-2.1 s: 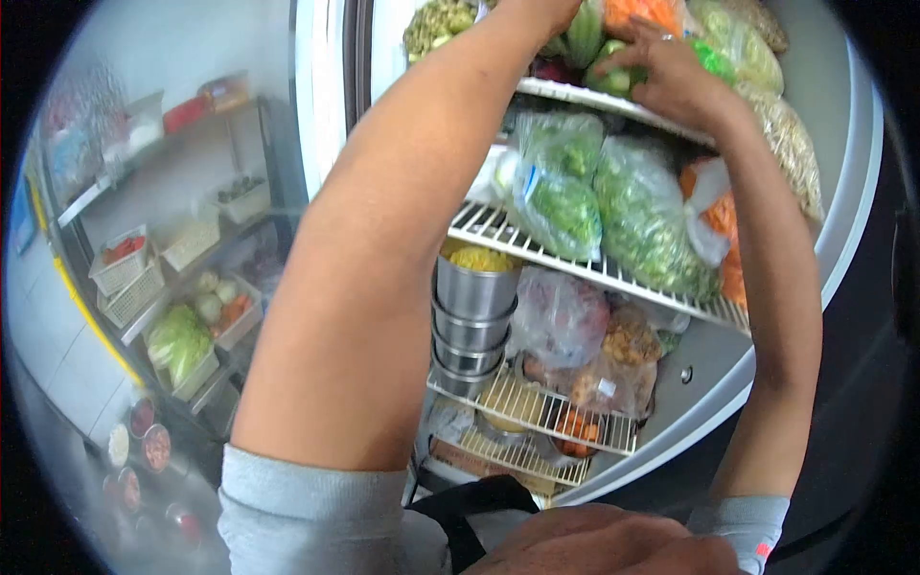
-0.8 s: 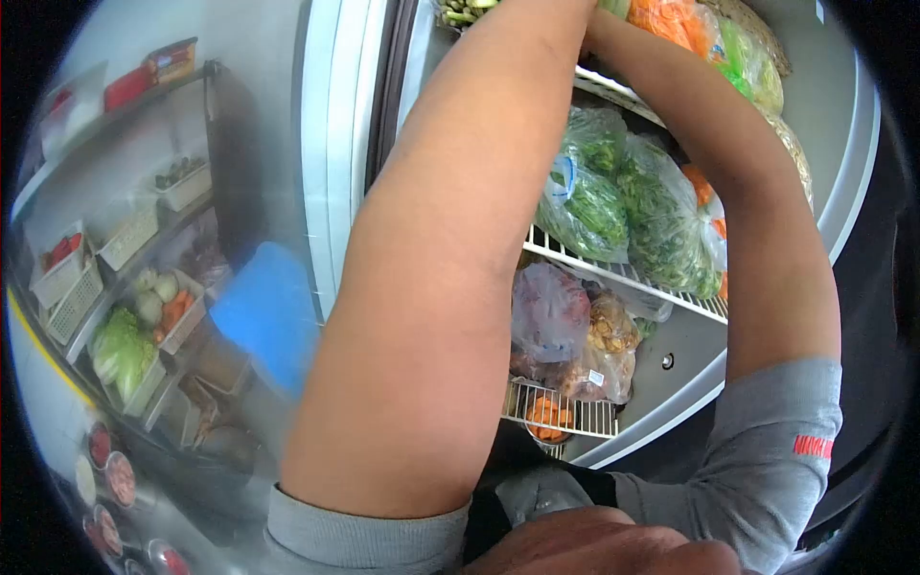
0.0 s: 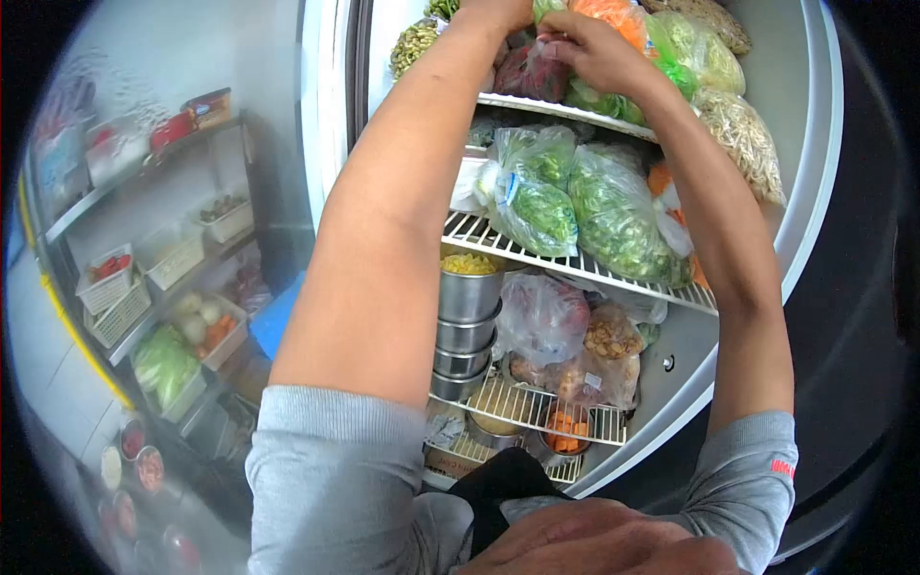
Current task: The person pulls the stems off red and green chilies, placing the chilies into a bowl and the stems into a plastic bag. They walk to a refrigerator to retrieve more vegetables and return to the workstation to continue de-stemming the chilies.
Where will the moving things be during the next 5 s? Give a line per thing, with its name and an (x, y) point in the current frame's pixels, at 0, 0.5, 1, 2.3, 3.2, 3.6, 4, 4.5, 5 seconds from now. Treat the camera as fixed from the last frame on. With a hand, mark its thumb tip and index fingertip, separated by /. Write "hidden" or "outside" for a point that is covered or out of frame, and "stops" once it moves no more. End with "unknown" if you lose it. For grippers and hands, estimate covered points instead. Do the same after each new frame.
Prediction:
clear plastic bag of red chilies: (532, 72) (618, 73) (554, 380) hidden outside outside (207, 535) (203, 531) (198, 526)
bagged long green vegetable: (548, 10) outside (638, 68) hidden hidden hidden hidden hidden hidden
left hand: outside (529, 17)/outside (507, 321)/(557, 324) unknown
right hand: (542, 53)/(541, 45) (686, 38)/(681, 35) (565, 529)/(551, 538) outside (194, 524)/(207, 527) (193, 537)/(199, 543) (182, 508)/(194, 514) (201, 518)/(197, 515) (197, 516)/(194, 515)

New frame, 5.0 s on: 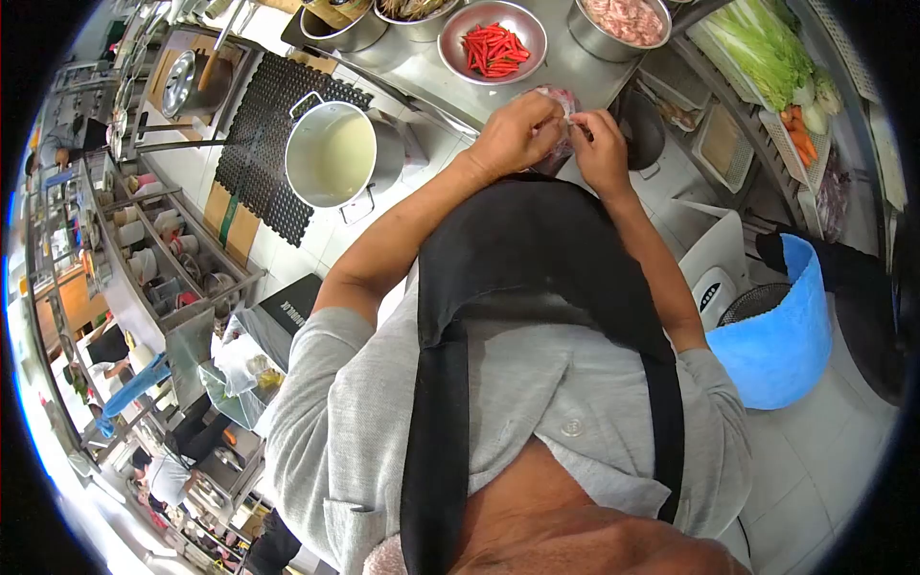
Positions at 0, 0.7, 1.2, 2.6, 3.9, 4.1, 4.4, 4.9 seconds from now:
clear plastic bag of red chilies: (555, 126) (554, 127) (553, 126) (551, 134) (544, 143) (539, 141) (544, 144) (553, 139)
right hand: (577, 127)/(576, 120) (581, 121)/(579, 114) (562, 132)/(562, 126) (571, 125)/(570, 118) (573, 128)/(574, 126) (570, 131)/(571, 129) (571, 132)/(576, 131) (609, 116)/(594, 115)

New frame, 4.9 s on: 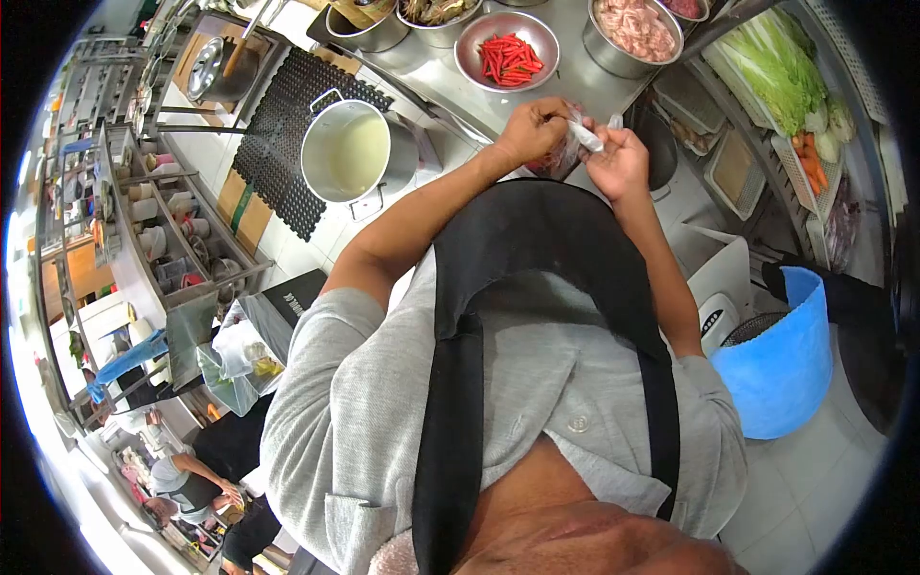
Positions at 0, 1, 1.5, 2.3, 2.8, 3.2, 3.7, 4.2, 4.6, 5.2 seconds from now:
clear plastic bag of red chilies: (559, 148) (562, 132) (557, 121) (583, 140) (575, 148) (601, 139) (578, 134) (575, 135) (581, 125) (590, 127)
left hand: (563, 123)/(566, 123) (546, 132)/(543, 105) (587, 131)/(598, 96) (623, 127)/(621, 103) (631, 140)/(617, 136) (582, 135)/(579, 114) (581, 129)/(583, 120) (564, 131)/(569, 121) (575, 117)/(570, 100) (590, 95)/(583, 84)
right hand: (615, 129)/(601, 127) (579, 119)/(572, 88) (610, 104)/(595, 83) (618, 98)/(614, 92) (617, 60)/(612, 76) (616, 92)/(617, 95) (614, 124)/(612, 128) (592, 120)/(580, 110) (599, 100)/(581, 91) (593, 77)/(594, 81)

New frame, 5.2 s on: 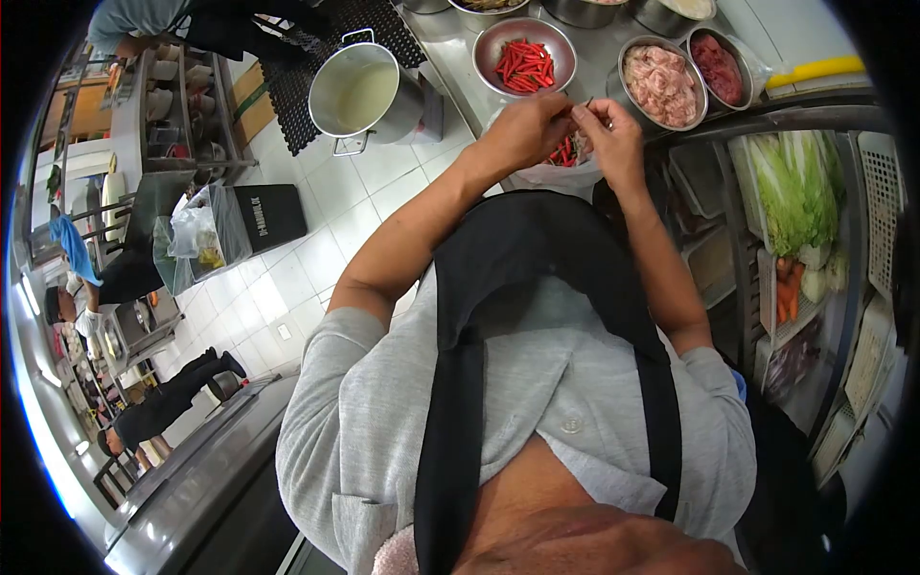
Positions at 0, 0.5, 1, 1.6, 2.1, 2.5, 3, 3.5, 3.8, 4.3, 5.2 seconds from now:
clear plastic bag of red chilies: (555, 154) (556, 152) (534, 147) (547, 151) (547, 151) (547, 151) (548, 150) (552, 146) (547, 138) (546, 145) (556, 152)
red chili: hidden hidden hidden (556, 118) (566, 125) (579, 97) hidden hidden hidden hidden hidden
left hand: (568, 124)/(567, 112) (548, 147)/(553, 138) (522, 142)/(522, 134) (567, 125)/(567, 128) (566, 136)/(567, 128) (573, 109)/(581, 93) (536, 152)/(548, 148) (554, 151)/(559, 124) (545, 128)/(559, 107) (558, 141)/(562, 127) (551, 157)/(556, 146)
right hand: (578, 110)/(580, 114) (613, 126)/(602, 123) (553, 136)/(557, 129) (579, 116)/(577, 118) (589, 117)/(586, 120) (622, 92)/(617, 100) (570, 165)/(578, 166) (579, 172)/(594, 177) (600, 153)/(613, 153) (563, 130)/(569, 130) (599, 130)/(592, 136)

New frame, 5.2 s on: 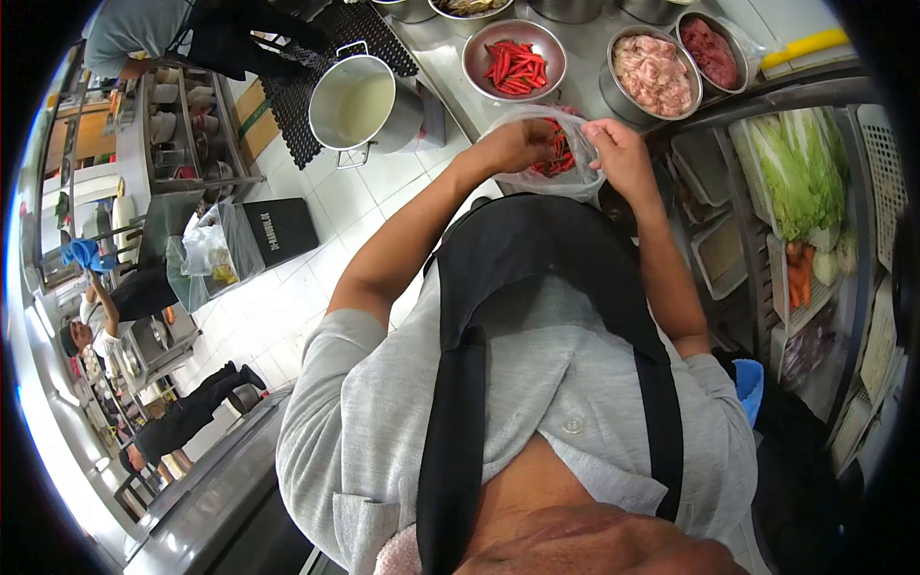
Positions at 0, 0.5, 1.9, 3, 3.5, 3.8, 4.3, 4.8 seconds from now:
red chili: hidden (576, 147) (559, 115) hidden hidden hidden hidden hidden
left hand: (546, 157)/(551, 146) (553, 132)/(563, 119) (566, 129)/(557, 117) (517, 56)/(506, 48) (528, 65)/(530, 57) (531, 56)/(534, 50) (548, 49)/(554, 37) (538, 152)/(542, 152)
right hand: (590, 126)/(585, 133) (591, 127)/(582, 133) (568, 105)/(567, 112) (580, 72)/(574, 72) (536, 37)/(541, 48) (554, 38)/(553, 45) (609, 44)/(604, 47) (618, 115)/(604, 121)

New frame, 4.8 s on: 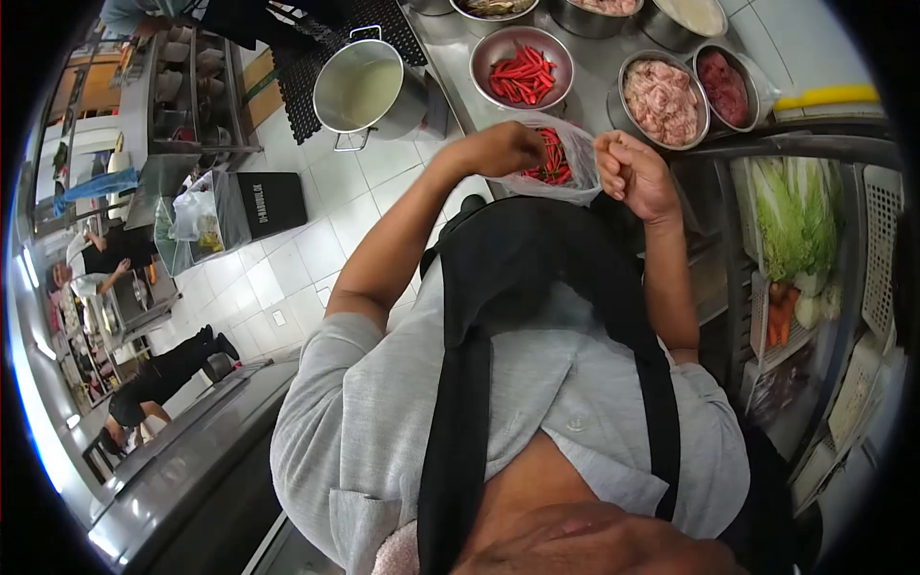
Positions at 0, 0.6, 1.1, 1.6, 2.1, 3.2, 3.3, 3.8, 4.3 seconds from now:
bunch of green chili stems: hidden hidden hidden hidden (588, 146) (610, 166) (614, 171) (618, 174) hidden
left hand: (536, 164)/(540, 165) (546, 139)/(558, 134) (547, 143)/(552, 131) (555, 146)/(557, 137) (557, 142)/(559, 137) (535, 146)/(535, 137) (528, 146)/(527, 136) (539, 156)/(539, 144) (556, 131)/(560, 136)
right hand: (622, 141)/(606, 145) (582, 149)/(569, 150) (606, 153)/(595, 151) (568, 135)/(569, 144) (586, 121)/(583, 128) (610, 141)/(604, 146) (612, 144)/(606, 150) (616, 150)/(611, 155) (566, 137)/(561, 132)

